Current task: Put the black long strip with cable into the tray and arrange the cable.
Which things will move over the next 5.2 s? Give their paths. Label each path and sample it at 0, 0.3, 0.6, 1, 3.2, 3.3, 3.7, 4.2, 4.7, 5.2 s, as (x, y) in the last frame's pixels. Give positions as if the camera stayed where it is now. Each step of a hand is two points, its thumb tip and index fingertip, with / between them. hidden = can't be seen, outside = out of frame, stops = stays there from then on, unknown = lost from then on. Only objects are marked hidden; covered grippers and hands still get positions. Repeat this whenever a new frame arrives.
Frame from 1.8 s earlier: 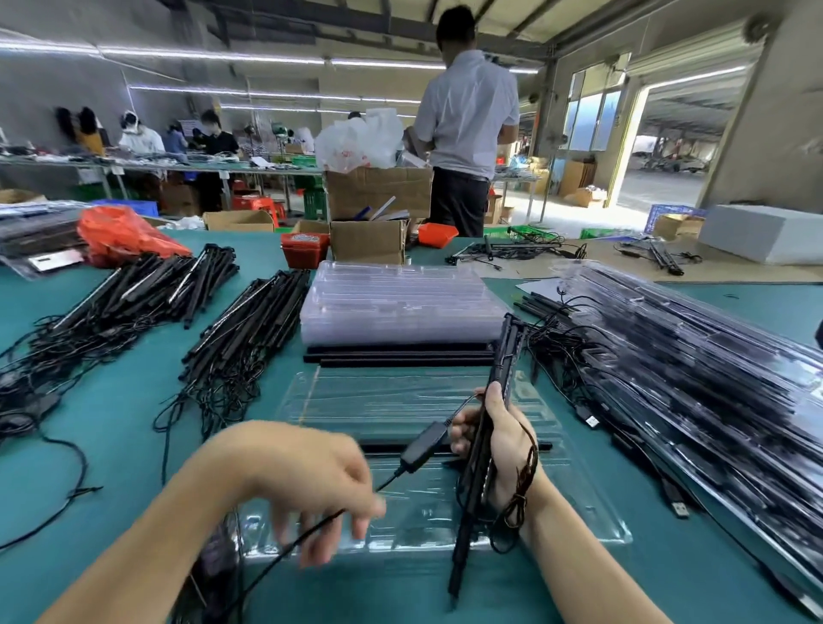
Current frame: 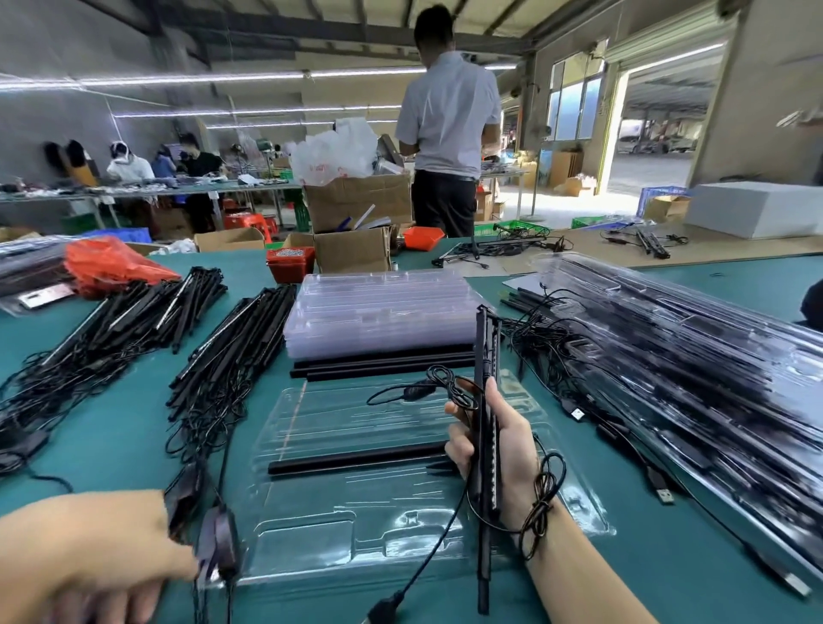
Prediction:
black long strip light with cable: (487, 444) (474, 421) (451, 372) (411, 386) (369, 373) (371, 367) (364, 392) (395, 445) (383, 426) (384, 425)
short black pointed stake: (444, 467) (444, 467) (444, 467) (444, 467) (444, 467) (444, 467) (444, 467) (444, 467) (468, 474) (460, 492)
right hand: (483, 376)/(452, 397) (454, 366)/(434, 377) (412, 359)/(397, 362) (431, 415)/(385, 401) (683, 207)/(556, 265) unknown

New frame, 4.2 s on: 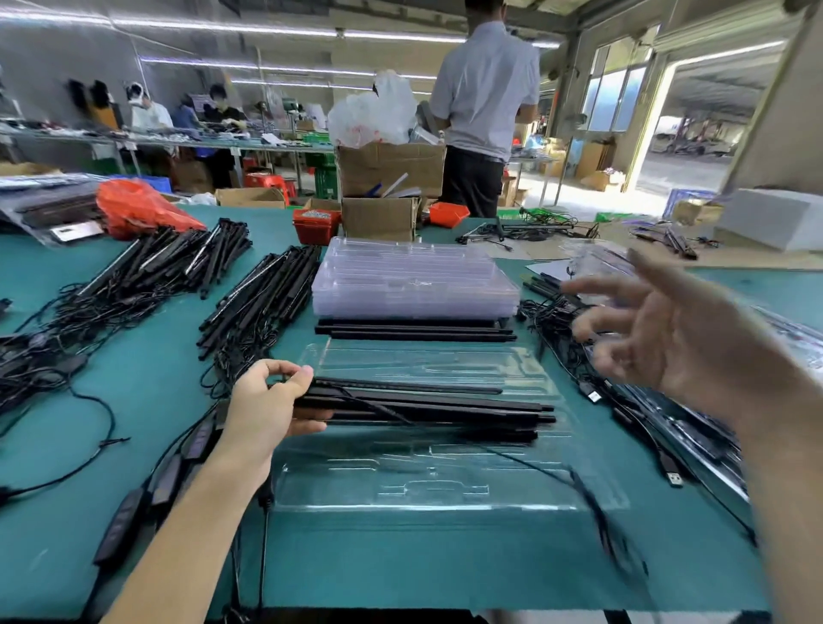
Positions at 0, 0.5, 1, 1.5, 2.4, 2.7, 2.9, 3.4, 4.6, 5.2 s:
black long strip light with cable: (418, 404) (406, 386) (408, 384) (437, 344) (441, 303) (421, 325) (421, 333) (418, 412) (409, 433) (418, 438)
short black pointed stake: (496, 436) (488, 437) (482, 450) (481, 453) (480, 459) (480, 459) (480, 459) (480, 459) hidden hidden
left hand: (308, 369)/(301, 374) (294, 370)/(290, 373) (297, 370)/(294, 373) (329, 343)/(327, 347) (326, 301)/(327, 305) (314, 326)/(312, 331) (307, 342)/(308, 345) (302, 378)/(300, 376) (299, 391)/(304, 407) (368, 439)/(349, 440)
right hand: (620, 253)/(554, 297) (504, 442)/(512, 437) (488, 426)/(525, 449) (425, 496)/(420, 503) (517, 503)/(450, 470) (545, 338)/(519, 340) (555, 298)/(552, 289) (562, 332)/(550, 350) (510, 385)/(518, 420) (511, 390)/(526, 433)

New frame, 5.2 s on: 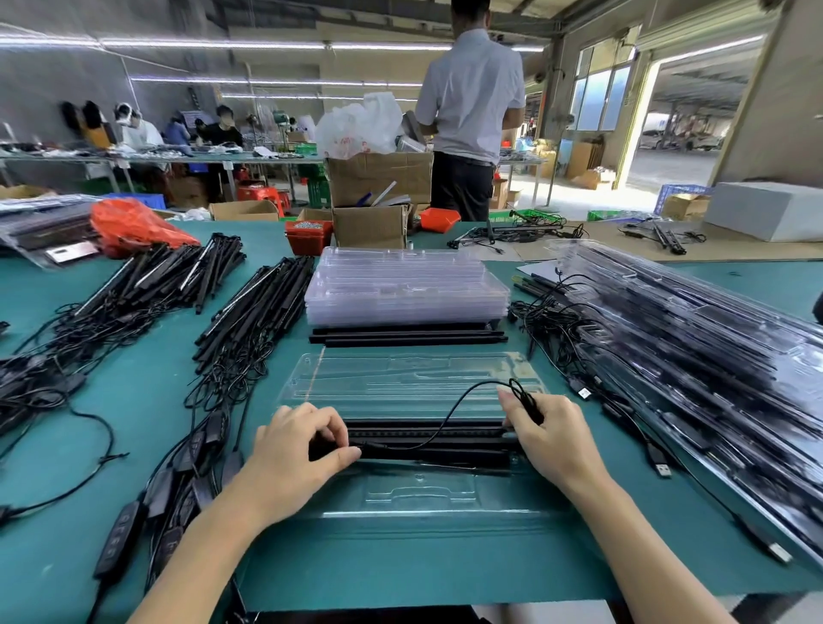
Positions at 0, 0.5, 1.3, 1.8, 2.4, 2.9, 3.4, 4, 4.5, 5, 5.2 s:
left hand: (362, 444)/(343, 446) (360, 452)/(358, 436) (365, 418)/(353, 370) (362, 417)/(348, 372) (598, 542)/(599, 540) (463, 350)/(477, 377) (354, 415)/(342, 401) (409, 437)/(423, 420) (418, 481)/(432, 483) (420, 481)/(442, 482) (424, 495)/(435, 493)
right hand: (501, 390)/(517, 432) (505, 382)/(521, 423) (518, 375)/(520, 414) (514, 343)/(521, 356) (491, 349)/(490, 351) (498, 345)/(481, 359) (515, 371)/(495, 376) (520, 384)/(509, 382) (546, 349)/(542, 345) (529, 343)/(521, 337) (523, 352)/(511, 340)

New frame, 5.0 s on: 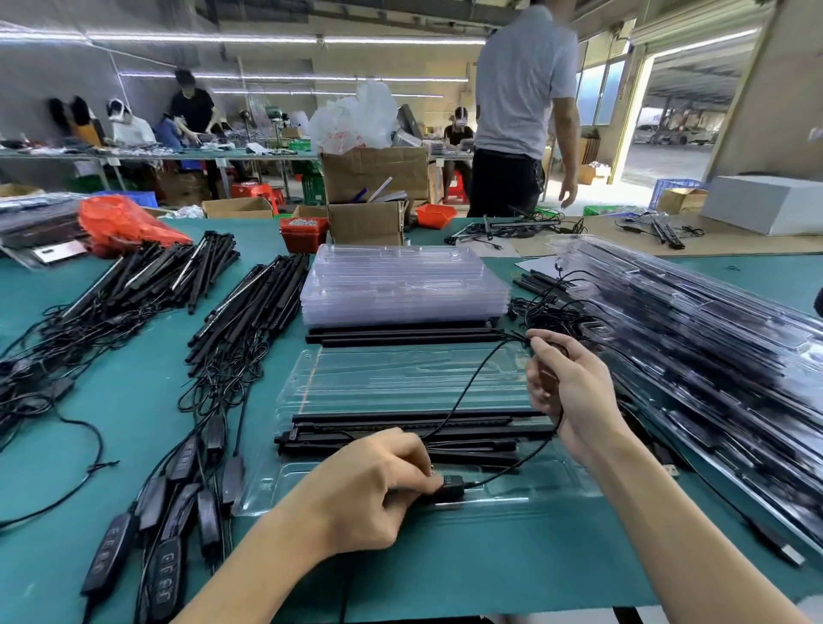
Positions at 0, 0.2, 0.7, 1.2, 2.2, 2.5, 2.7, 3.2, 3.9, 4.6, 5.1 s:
black long strip light with cable: (414, 435) (415, 435) (419, 436) (423, 437) (427, 436) (431, 440) (416, 434) (413, 437) stops
left hand: (422, 486)/(445, 487) (427, 501)/(437, 499) (456, 392)/(453, 365) (455, 398)/(449, 383) (466, 374)/(451, 369) (482, 395)/(479, 356) (406, 399)/(398, 374) (411, 438)/(368, 387) (406, 432)/(369, 389) stops
right hand: (532, 342)/(524, 336) (527, 351)/(513, 339) (473, 386)/(483, 384) (487, 384)/(487, 387) (511, 378)/(496, 372) (518, 357)/(493, 353) (552, 365)/(532, 359) (577, 388)/(569, 371) (496, 440)/(500, 461) (508, 435)/(514, 463) (479, 447)/(537, 455)

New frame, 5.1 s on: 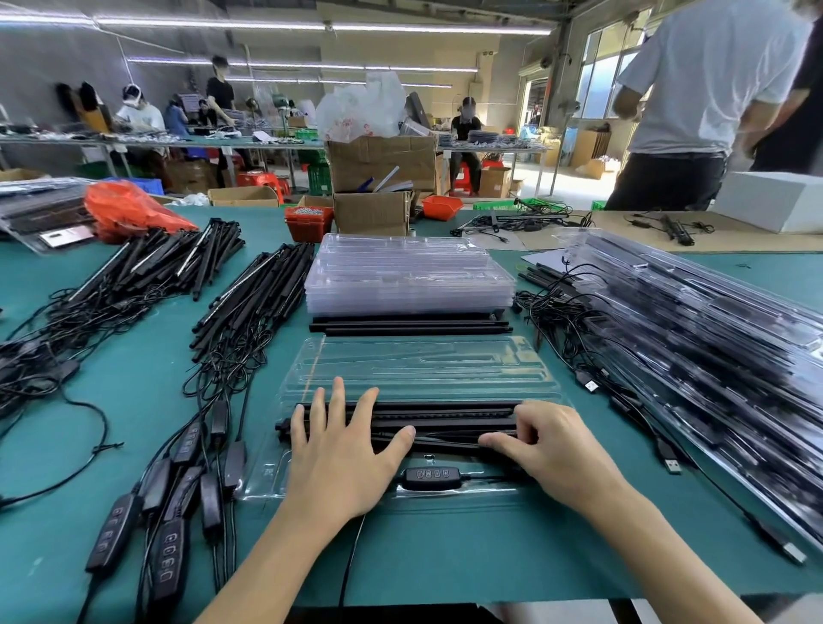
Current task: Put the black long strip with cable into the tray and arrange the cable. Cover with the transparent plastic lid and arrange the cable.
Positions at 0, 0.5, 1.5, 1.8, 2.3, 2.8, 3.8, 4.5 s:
clear plastic tray with hinged lid: (414, 418) (414, 418) (414, 418) (414, 418) (417, 407) (423, 398) (435, 431) (433, 429)
left hand: (406, 424)/(370, 380) (406, 423)/(371, 379) (408, 423)/(372, 381) (362, 380)/(334, 360) (306, 370)/(304, 369) (286, 334)/(289, 338) (398, 423)/(386, 389) (398, 448)/(469, 424)
right hand: (480, 438)/(539, 448) (490, 429)/(539, 453) (498, 468)/(534, 461) (494, 468)/(530, 455) (501, 467)/(539, 440) (520, 453)/(539, 446) (538, 454)/(572, 476) (536, 453)/(603, 419)

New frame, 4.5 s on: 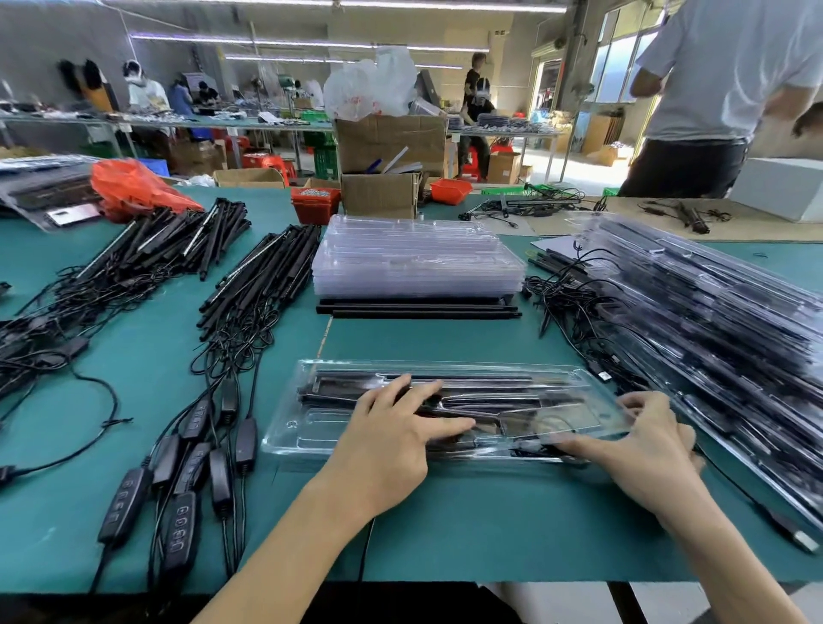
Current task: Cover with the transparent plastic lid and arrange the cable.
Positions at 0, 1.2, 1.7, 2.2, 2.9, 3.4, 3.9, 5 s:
left hand: (405, 429)/(477, 407) (468, 431)/(465, 385) (465, 426)/(462, 380) (466, 428)/(456, 381) (439, 415)/(422, 387) (443, 414)/(426, 381) (433, 415)/(417, 371) (433, 414)/(424, 367)
right hand: (544, 437)/(613, 405) (592, 424)/(605, 449) (584, 419)/(594, 441) (586, 420)/(594, 435) (586, 412)/(596, 409) (495, 411)/(519, 422) (498, 422)/(518, 430) (487, 417)/(522, 424)

